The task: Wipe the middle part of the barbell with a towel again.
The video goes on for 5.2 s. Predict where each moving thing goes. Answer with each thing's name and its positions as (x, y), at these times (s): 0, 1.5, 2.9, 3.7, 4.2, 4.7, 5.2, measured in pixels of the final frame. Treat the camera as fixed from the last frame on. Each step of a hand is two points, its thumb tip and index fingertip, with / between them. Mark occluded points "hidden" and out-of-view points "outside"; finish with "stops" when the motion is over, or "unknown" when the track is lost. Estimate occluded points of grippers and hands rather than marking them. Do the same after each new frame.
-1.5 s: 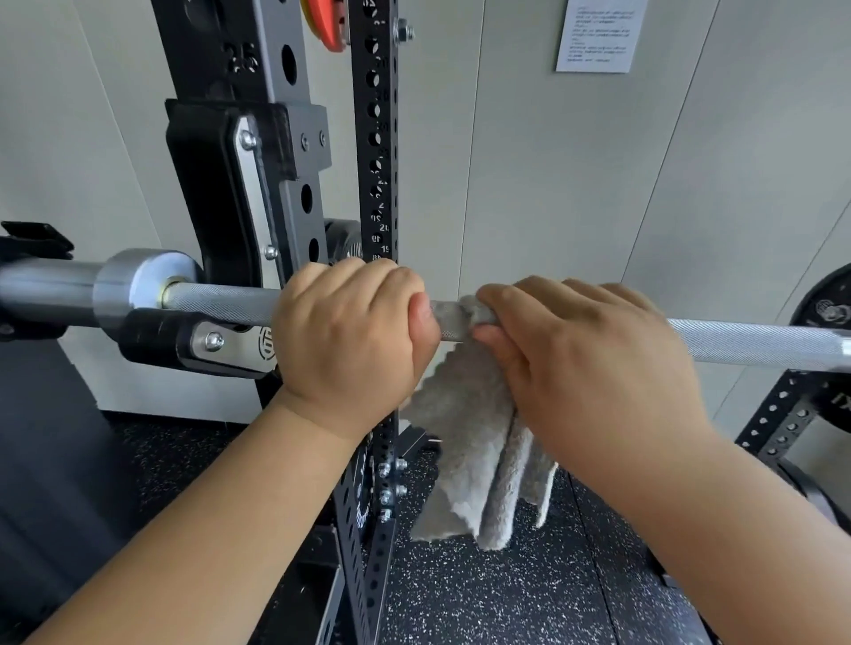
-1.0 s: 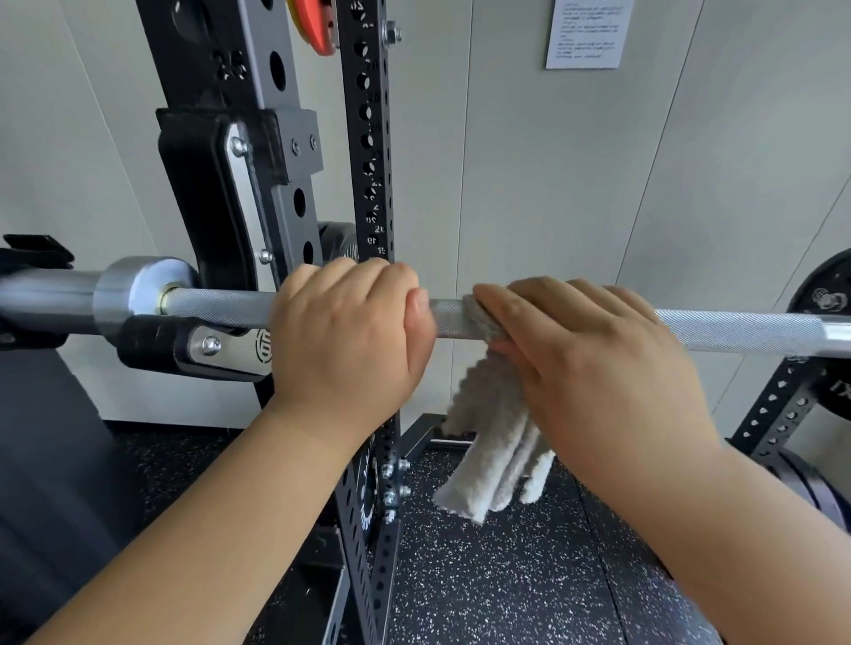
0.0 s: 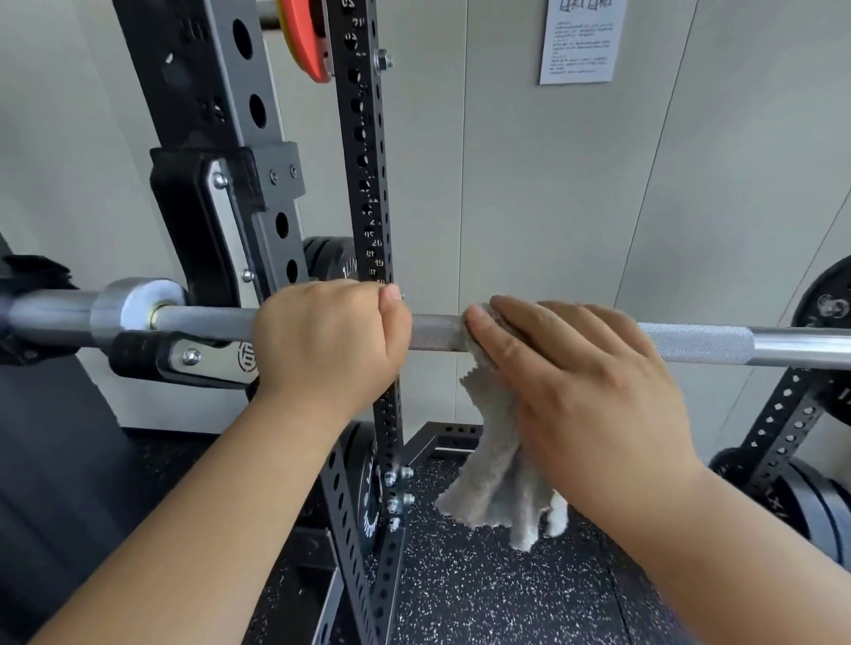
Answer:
gray towel: (503, 439) (478, 424) (547, 460) (477, 445) (509, 467) (537, 448) (510, 439)
silver barbell: (441, 332) (425, 331) (465, 333) (447, 333) stops
left hand: (374, 283)/(366, 334) (385, 290)/(382, 323) (405, 287)/(404, 332) stops
right hand: (505, 351)/(487, 307) (421, 328)/(495, 335) (512, 368)/(514, 300) (488, 340)/(513, 331) (466, 324)/(507, 345) (499, 277)/(496, 276) (503, 338)/(531, 338)

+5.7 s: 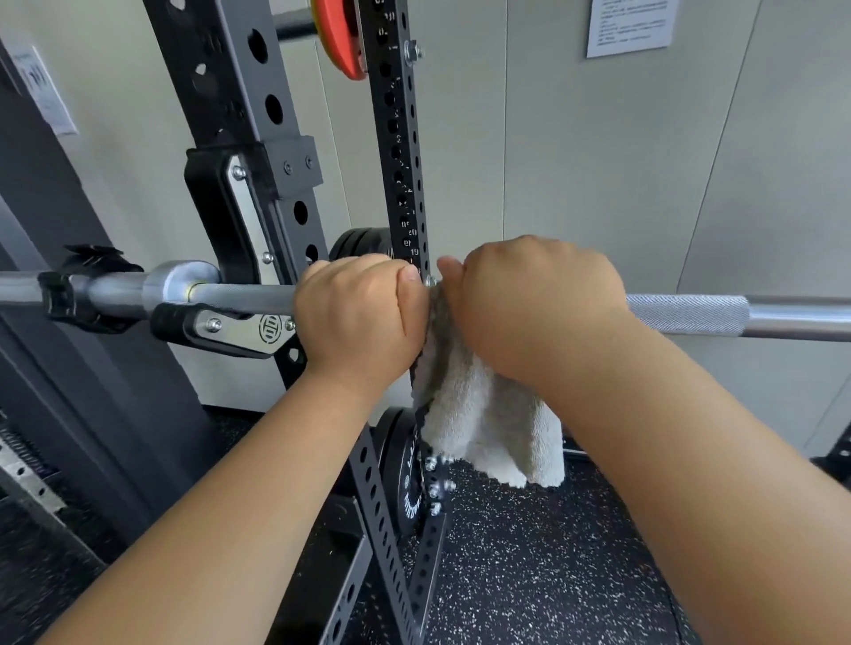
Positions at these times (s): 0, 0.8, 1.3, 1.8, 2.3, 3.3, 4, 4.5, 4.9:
gray towel: (485, 399) (515, 394) (518, 402) (504, 396) (496, 388) (498, 386) (531, 382) (518, 383) (530, 379)
left hand: (391, 263)/(392, 305) (392, 259)/(400, 295) (393, 262)/(401, 295) (390, 259)/(396, 296) (395, 268)/(395, 298) (403, 245)/(381, 299) (382, 266)/(379, 304) stops
right hand: (447, 248)/(496, 294) (443, 261)/(503, 302) (432, 262)/(501, 304) (429, 259)/(494, 304) (438, 261)/(500, 304) (441, 263)/(508, 317) (440, 258)/(516, 304) (429, 253)/(496, 298) (434, 255)/(512, 300)

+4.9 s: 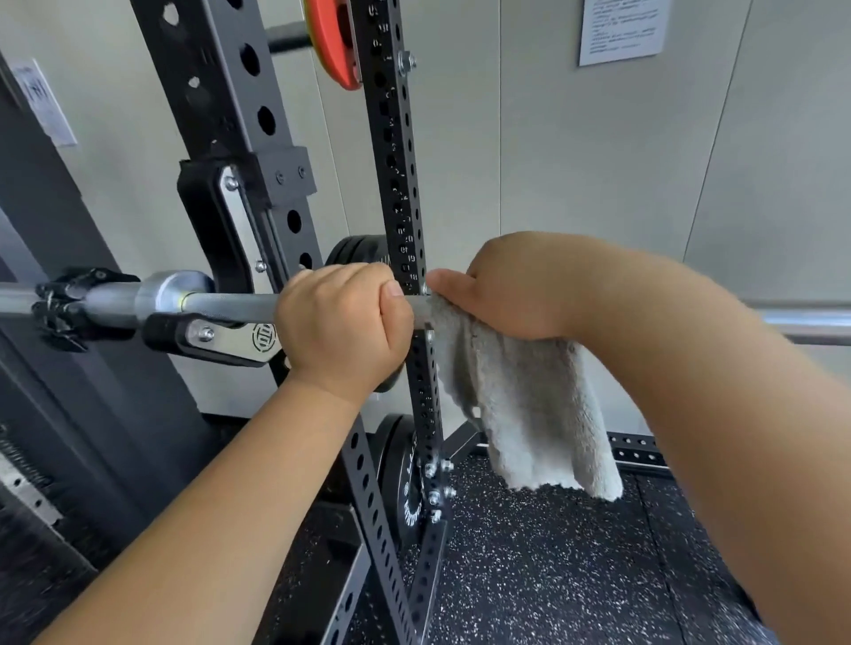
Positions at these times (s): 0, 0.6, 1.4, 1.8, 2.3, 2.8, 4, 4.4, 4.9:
gray towel: (521, 386) (508, 403) (540, 396) (539, 390) (542, 396) (537, 404) (536, 406) (536, 395) (529, 400)
silver barbell: (425, 311) (432, 312) (448, 313) (451, 313) (450, 313) (453, 313) (467, 314) stops
left hand: (379, 273)/(383, 304) (379, 278)/(384, 307) (429, 251)/(408, 304) (410, 265)/(414, 300) (407, 265)/(411, 300) (414, 265)/(412, 297) (425, 273)/(401, 314) (418, 285)/(407, 311) (421, 281)/(406, 312)
right hand: (424, 263)/(502, 307) (454, 276)/(517, 318) (444, 261)/(516, 307) (452, 260)/(518, 303) (463, 258)/(521, 299) (469, 265)/(531, 313) (494, 285)/(559, 324) (483, 269)/(547, 326) (480, 275)/(558, 322)

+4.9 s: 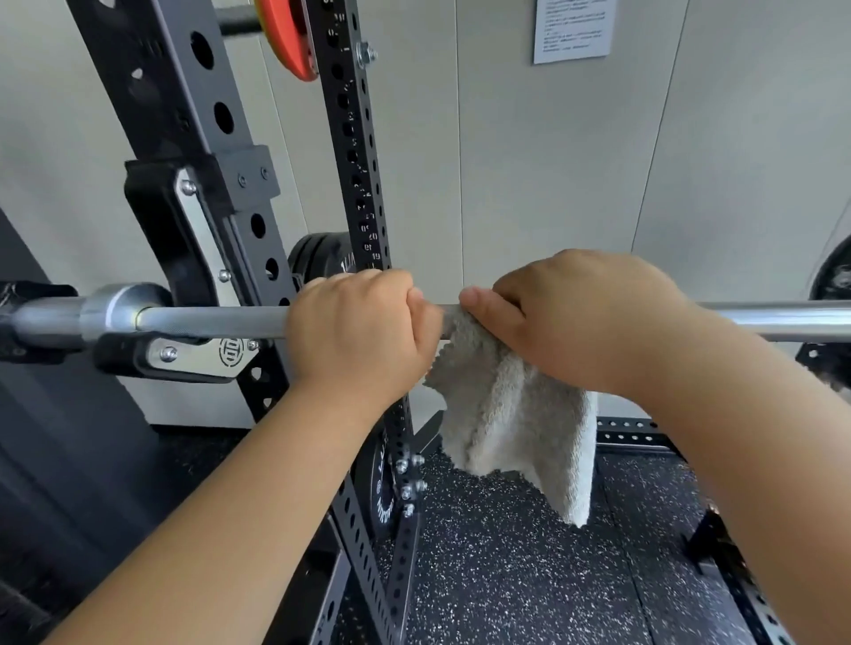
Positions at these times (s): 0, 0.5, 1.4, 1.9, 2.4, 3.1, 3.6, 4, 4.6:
gray towel: (516, 406) (516, 402) (559, 420) (542, 416) (533, 420) (542, 409) (524, 411) (537, 399) (576, 405)
silver barbell: (447, 322) (461, 322) (456, 320) (455, 319) (459, 320) (455, 320) (457, 322) (462, 321) (481, 320)
left hand: (402, 290)/(387, 322) (439, 282)/(384, 337) (422, 285)/(404, 334) (415, 276)/(388, 323) (416, 284)/(396, 326) (422, 282)/(393, 327) (419, 279)/(392, 326) (428, 284)/(394, 327) (441, 285)/(403, 334)
right hand: (464, 285)/(538, 328) (487, 289)/(563, 328) (488, 287)/(559, 323) (481, 306)/(551, 322) (485, 302)/(555, 335) (464, 284)/(525, 341) (469, 287)/(548, 332) (486, 278)/(565, 329) (518, 279)/(597, 326)

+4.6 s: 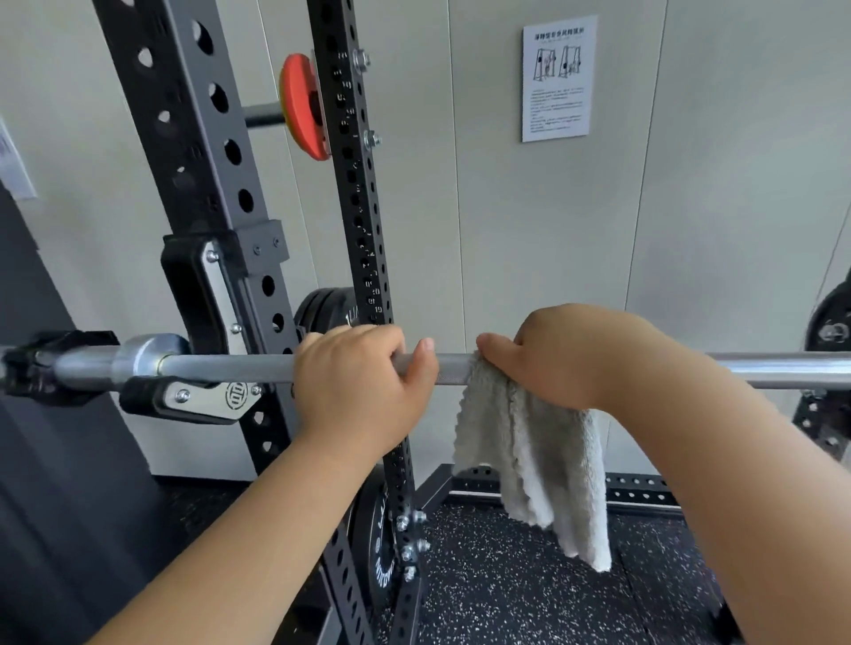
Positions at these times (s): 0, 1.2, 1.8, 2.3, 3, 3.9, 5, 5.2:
gray towel: (535, 446) (514, 437) (509, 452) (521, 457) (528, 449) (548, 450) (526, 464) (551, 441)
silver barbell: (452, 368) (446, 369) (461, 370) (465, 369) (467, 370) (475, 369) stops
left hand: (417, 337)/(384, 380) (420, 334)/(388, 365) (419, 333)/(389, 361) (432, 339)/(409, 346) (445, 326)/(410, 370) (435, 334)/(412, 368) (455, 337)/(413, 372) (452, 337)/(415, 373)
right hand: (482, 333)/(552, 374) (450, 324)/(519, 367) (491, 335)/(554, 381) (495, 341)/(567, 377) (488, 317)/(518, 352) (509, 310)/(541, 346) (498, 337)/(548, 371) (517, 308)/(549, 339)

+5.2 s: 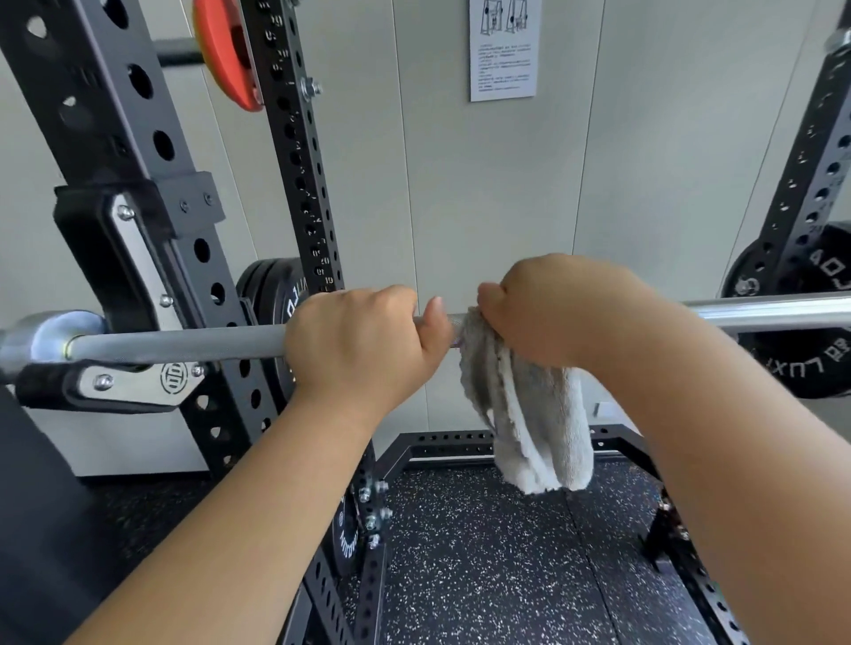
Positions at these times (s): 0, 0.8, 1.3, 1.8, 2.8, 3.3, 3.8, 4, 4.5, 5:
gray towel: (529, 399) (510, 405) (520, 418) (511, 409) (528, 407) (552, 405) (531, 395) (570, 397) (548, 407) (534, 423)
silver barbell: (456, 331) (452, 329) (456, 330) (451, 328) (460, 330) (476, 329) (460, 329) (460, 331) (461, 330) (467, 329)
left hand: (425, 298)/(386, 338) (426, 298)/(393, 336) (423, 301)/(393, 334) (417, 287)/(389, 334) (411, 298)/(389, 339) (438, 290)/(413, 340) (426, 289)/(400, 332) (421, 290)/(402, 325) (424, 302)/(415, 334) (429, 301)/(415, 346)
right hand: (490, 264)/(523, 296) (484, 272)/(536, 317) (479, 283)/(517, 326) (444, 357)/(499, 326) (476, 356)/(533, 318) (491, 345)/(554, 320) (474, 365)/(534, 322) (478, 330)/(544, 319) (492, 284)/(542, 324) (489, 307)/(527, 330)

